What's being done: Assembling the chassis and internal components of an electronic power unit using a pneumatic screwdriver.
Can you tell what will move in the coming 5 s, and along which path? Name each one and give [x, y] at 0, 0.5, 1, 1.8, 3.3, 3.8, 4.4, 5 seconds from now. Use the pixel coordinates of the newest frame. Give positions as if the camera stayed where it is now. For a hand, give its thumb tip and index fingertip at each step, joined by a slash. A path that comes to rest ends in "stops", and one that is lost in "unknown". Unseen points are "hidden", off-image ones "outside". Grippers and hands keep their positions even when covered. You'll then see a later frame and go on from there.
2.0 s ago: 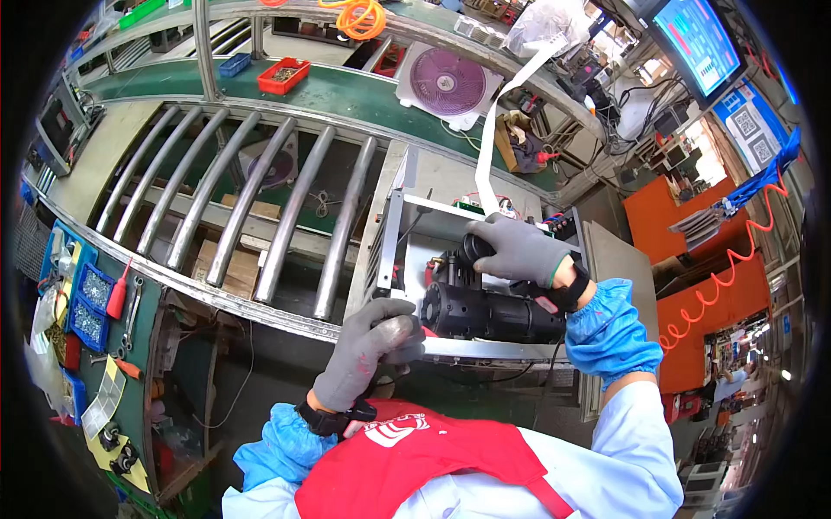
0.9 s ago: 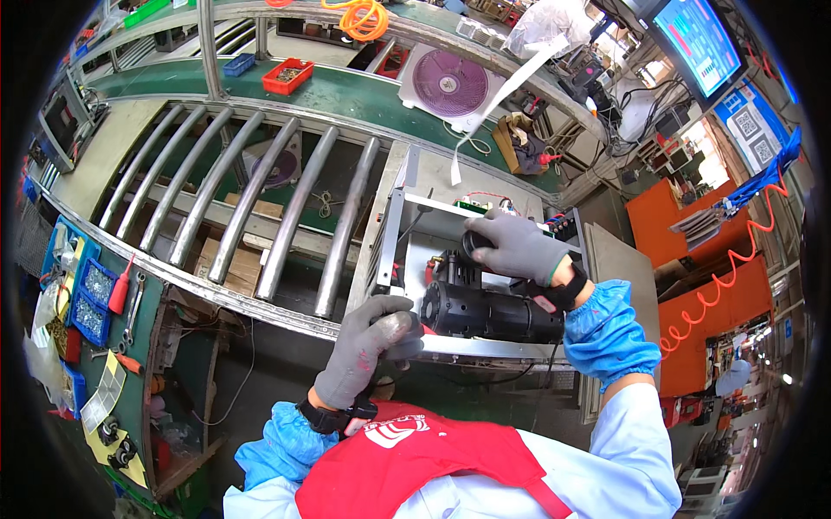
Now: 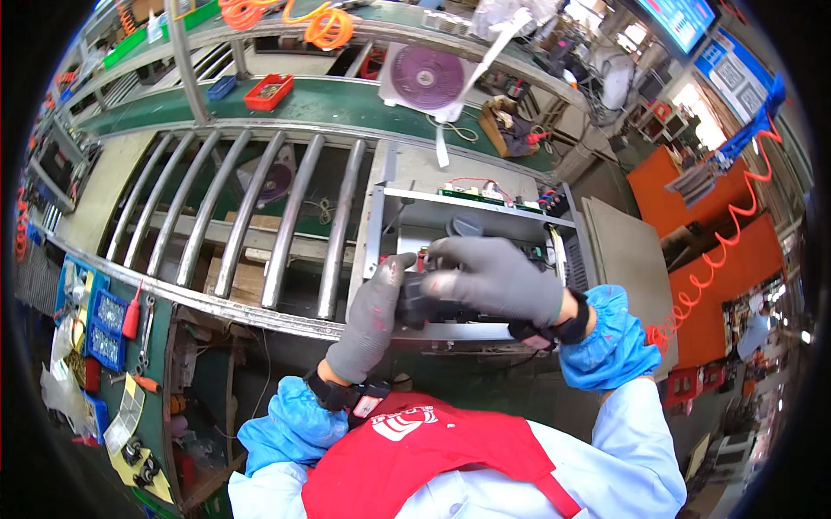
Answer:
round black filter cap: [415, 297] [554, 242] [543, 246] [547, 240] [534, 242] hidden hidden hidden
left hand: [391, 262]/[415, 266] [450, 295]/[439, 275] [452, 300]/[442, 273] [461, 296]/[449, 271] [462, 250]/[474, 244] [485, 247]/[482, 230] [465, 246]/[457, 227] [452, 247]/[469, 238]
right hand: [437, 287]/[436, 257] [551, 241]/[551, 231] [545, 257]/[542, 225] [537, 228]/[543, 225] [538, 234]/[545, 238] [526, 237]/[535, 230] [530, 252]/[524, 240] [516, 241]/[519, 238]

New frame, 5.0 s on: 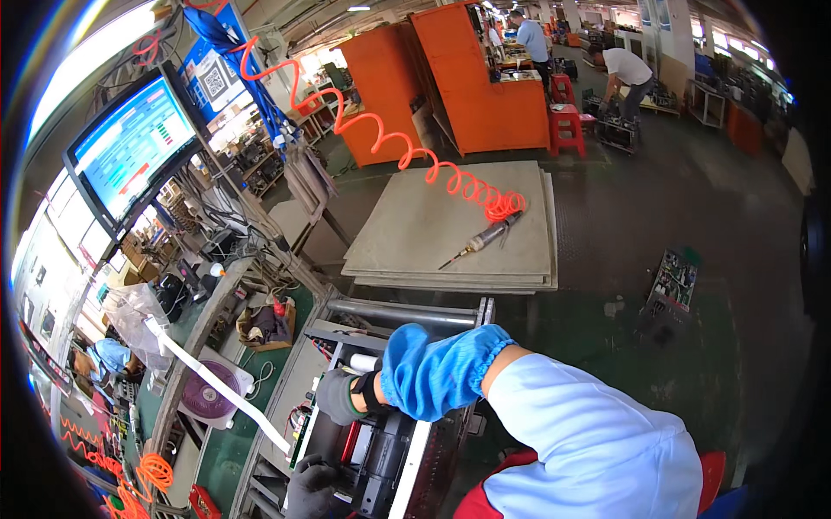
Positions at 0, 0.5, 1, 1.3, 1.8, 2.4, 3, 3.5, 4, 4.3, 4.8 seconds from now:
left hand: [333, 484]/[329, 465] [346, 482]/[344, 465] [349, 461]/[335, 453] [347, 463]/[343, 460] [348, 462]/[340, 461] [349, 466]/[337, 460] [340, 453]/[326, 450] [343, 452]/[329, 451] [346, 453]/[334, 450] [351, 468]/[340, 458] [349, 467]/[338, 458]
right hand: [344, 413]/[343, 405] [342, 420]/[352, 403] [348, 416]/[344, 390] [351, 423]/[343, 405] [347, 412]/[345, 394] [340, 408]/[342, 388] [348, 415]/[344, 396] [349, 414]/[346, 396] [349, 414]/[348, 396] [340, 405]/[347, 392] [341, 417]/[345, 404]

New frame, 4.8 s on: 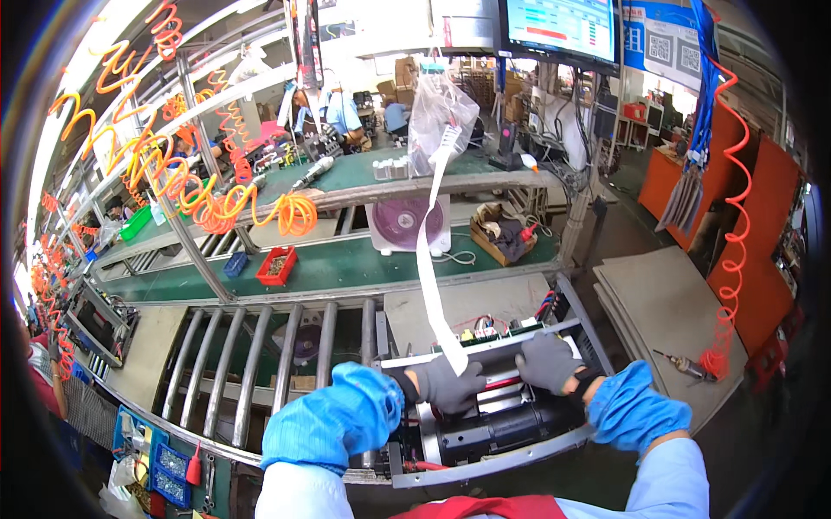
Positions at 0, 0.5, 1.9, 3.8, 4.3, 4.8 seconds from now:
left hand: [473, 399]/[475, 384] [473, 385]/[473, 373] [483, 379]/[469, 370] [346, 516]/[348, 515] outside outside
right hand: [514, 363]/[524, 357] [515, 367]/[521, 360] [525, 370]/[531, 360] [465, 382]/[458, 372] [461, 362]/[464, 354] [460, 357]/[469, 347]

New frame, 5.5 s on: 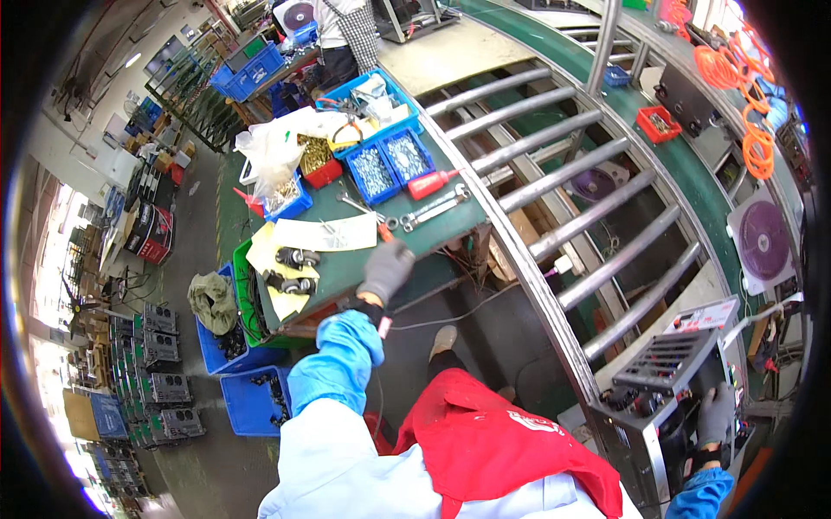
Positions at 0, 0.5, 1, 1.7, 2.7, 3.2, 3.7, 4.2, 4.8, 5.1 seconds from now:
pneumatic screwdriver: outside outside outside outside outside outside outside [555, 498] [558, 493] [557, 488]
handful of brass screws: hidden hidden hidden hidden [575, 483] [567, 496] [584, 494] [554, 454] hidden hidden
left hand: [409, 253]/[404, 250] [324, 170]/[316, 162] [327, 165]/[323, 166] [364, 137]/[363, 136] [594, 473]/[595, 469] [581, 488]/[582, 487] [606, 484]/[600, 489] [575, 435]/[570, 443] [580, 415]/[578, 427] [570, 412]/[570, 419]

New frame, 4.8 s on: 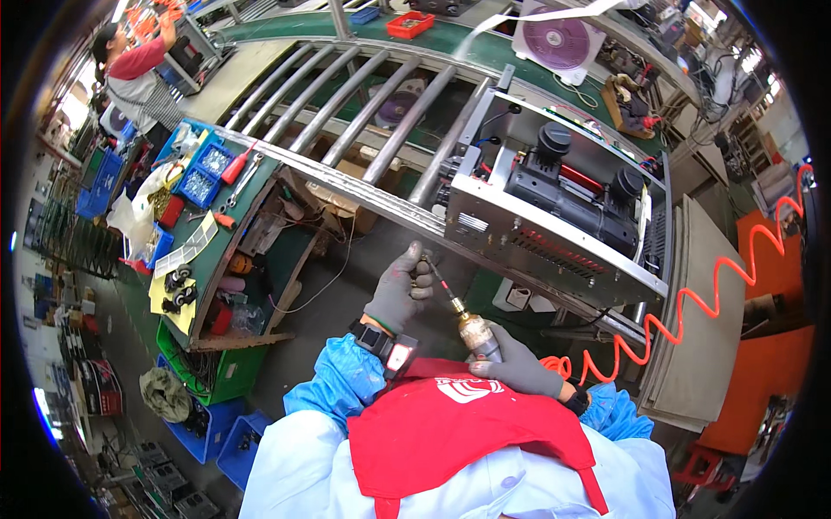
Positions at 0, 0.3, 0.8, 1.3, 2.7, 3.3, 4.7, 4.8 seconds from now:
pneumatic screwdriver: [482, 341] [471, 337] [391, 312] [340, 289] [335, 310] [551, 445] [628, 417] [627, 416]
swivel caster wheel: [179, 300] [179, 300] [179, 300] [179, 300] [196, 296] [542, 342] [640, 319] [640, 319]
left hand: [413, 242]/[423, 255] [403, 246]/[413, 256] [337, 251]/[350, 254] [180, 310]/[188, 311] [185, 299]/[198, 298] [544, 367]/[541, 365] [649, 347]/[644, 334] [650, 346]/[645, 333]
right hand: [472, 367]/[479, 323] [466, 364]/[470, 321] [426, 306]/[415, 324] [369, 294]/[369, 298] [366, 314]/[370, 309] [538, 461]/[549, 420] [616, 414]/[607, 402] [615, 414]/[606, 403]

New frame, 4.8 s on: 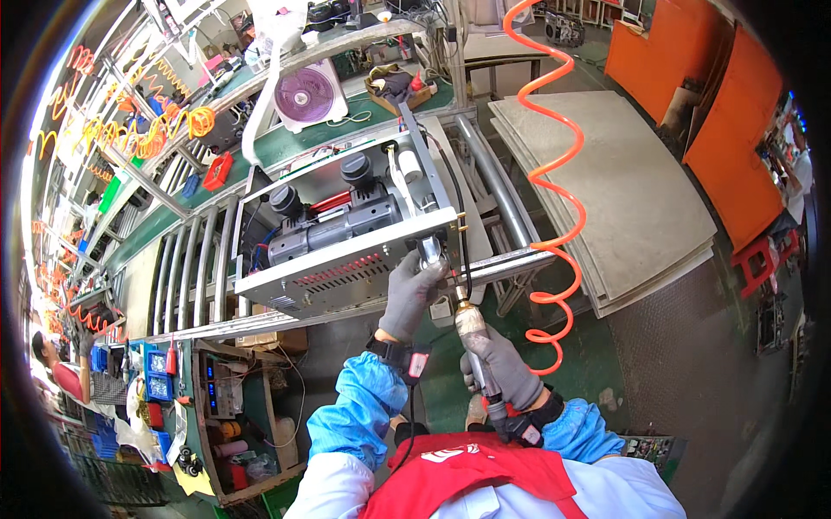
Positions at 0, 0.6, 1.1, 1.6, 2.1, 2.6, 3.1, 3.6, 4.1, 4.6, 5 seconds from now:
pneumatic screwdriver: [474, 333] [471, 333] [474, 394] [469, 398] [458, 376] [443, 328] [432, 323] [434, 324] [434, 394] [417, 401] [393, 403]
left hand: [442, 263]/[439, 257] [435, 266]/[433, 260] [391, 317]/[407, 321] [386, 318]/[405, 328] [393, 293]/[408, 303] [429, 303]/[448, 322] [427, 305]/[440, 321] [409, 307]/[428, 306] [339, 334]/[364, 339] [327, 349]/[350, 352] [310, 361]/[329, 362]
right hand: [470, 339]/[464, 335] [462, 341]/[462, 333] [472, 419]/[465, 390] [466, 423]/[462, 390] [463, 389]/[443, 376] [431, 338]/[436, 320] [424, 332]/[425, 317] [423, 338]/[428, 314] [434, 418]/[428, 381] [417, 427]/[418, 384] [392, 425]/[390, 394]

